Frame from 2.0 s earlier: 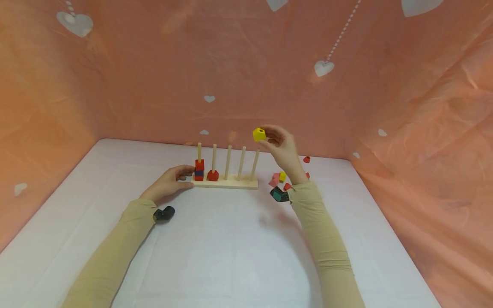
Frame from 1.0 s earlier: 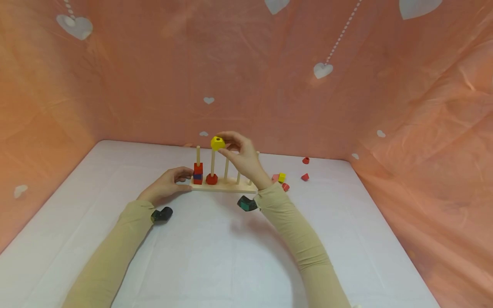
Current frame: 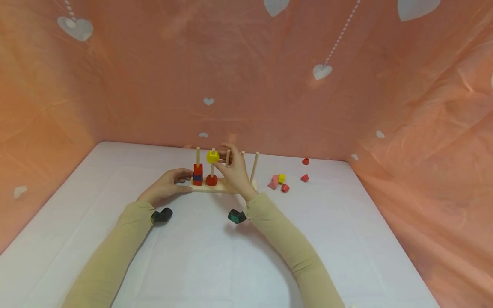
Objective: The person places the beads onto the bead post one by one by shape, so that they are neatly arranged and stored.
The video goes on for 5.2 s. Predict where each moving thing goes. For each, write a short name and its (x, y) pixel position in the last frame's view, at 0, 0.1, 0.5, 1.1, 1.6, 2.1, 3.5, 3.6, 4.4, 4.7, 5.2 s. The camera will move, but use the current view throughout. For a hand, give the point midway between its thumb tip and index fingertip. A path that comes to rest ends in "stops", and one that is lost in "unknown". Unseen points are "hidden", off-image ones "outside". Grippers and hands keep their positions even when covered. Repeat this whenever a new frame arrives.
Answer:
yellow wooden bead: (213, 157) (213, 160) (212, 173) stops
yellow wooden bead: (282, 178) (282, 178) (282, 178) (282, 178) (282, 178) (282, 178) (283, 178) (284, 178) (281, 153) (273, 139) (244, 133)
right hand: (213, 154) (212, 158) (211, 172) (221, 182) (255, 185) (280, 174) (279, 177) (280, 177) (278, 152) (270, 139) (243, 135)

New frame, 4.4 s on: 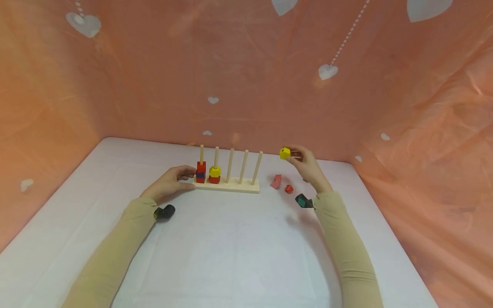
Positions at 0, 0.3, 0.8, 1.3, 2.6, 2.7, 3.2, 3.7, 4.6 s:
yellow wooden bead: (285, 153) (277, 139) (248, 132) (218, 140) (217, 153) (217, 155) (216, 164) stops
right hand: (282, 152) (274, 139) (247, 134) (216, 141) (214, 153) (215, 153) (214, 163) (230, 173) (275, 182)

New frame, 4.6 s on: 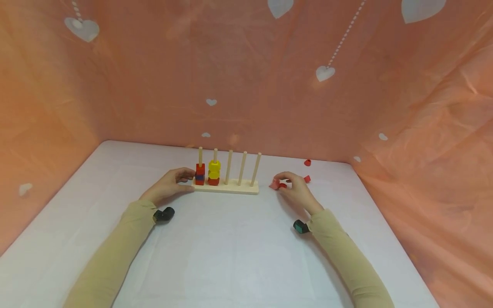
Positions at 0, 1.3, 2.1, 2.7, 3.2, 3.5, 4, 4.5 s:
pink wooden bead: (274, 186) (270, 185) (272, 183) (275, 164) (259, 142) (239, 145) (231, 149) (229, 161)
right hand: (274, 183) (263, 184) (265, 185) (273, 164) (256, 144) (236, 146) (227, 149) (228, 159)

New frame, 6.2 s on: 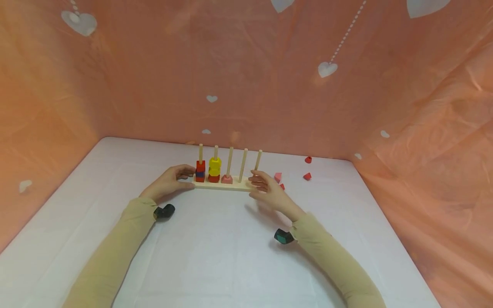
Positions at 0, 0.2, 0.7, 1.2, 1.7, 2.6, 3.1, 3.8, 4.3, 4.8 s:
pink wooden bead: (278, 176) (278, 176) (278, 176) (278, 176) (277, 177) (278, 161) (268, 142) (237, 142) (233, 146) (229, 162)
right hand: (248, 183) (257, 181) (274, 174) (275, 174) (273, 178) (272, 162) (263, 143) (231, 142) (227, 145) (225, 161)

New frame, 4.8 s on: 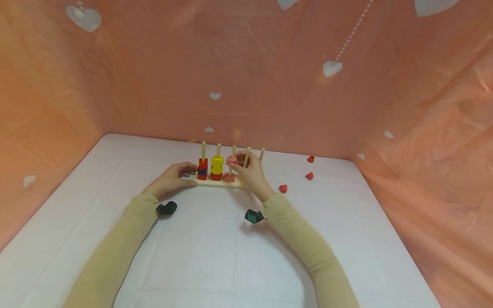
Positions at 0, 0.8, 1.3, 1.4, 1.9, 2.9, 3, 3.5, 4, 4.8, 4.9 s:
pink wooden bead: (232, 161) (230, 173) stops
small red bead: (283, 188) (283, 188) (283, 188) (283, 188) (283, 188) (284, 185) (283, 182) (281, 151) (262, 143) (249, 150) (247, 154)
right hand: (228, 160) (234, 174) (254, 182) (260, 182) (279, 186) (277, 186) (277, 182) (278, 147) (260, 140) (245, 150) (245, 153)

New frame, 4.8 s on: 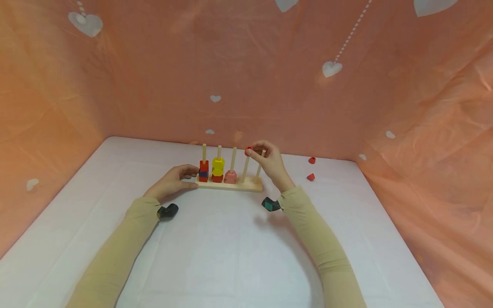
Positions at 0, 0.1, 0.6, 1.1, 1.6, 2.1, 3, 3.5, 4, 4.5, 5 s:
small red bead: (249, 151) (247, 156) (244, 178) stops
small red bead: (311, 177) (311, 177) (311, 177) (311, 177) (311, 177) (311, 177) (310, 178) (310, 175) (299, 173) (284, 156) (270, 134)
right hand: (245, 151) (245, 155) (240, 175) (240, 179) (257, 177) (301, 171) (307, 176) (306, 175) (295, 173) (280, 157) (266, 135)

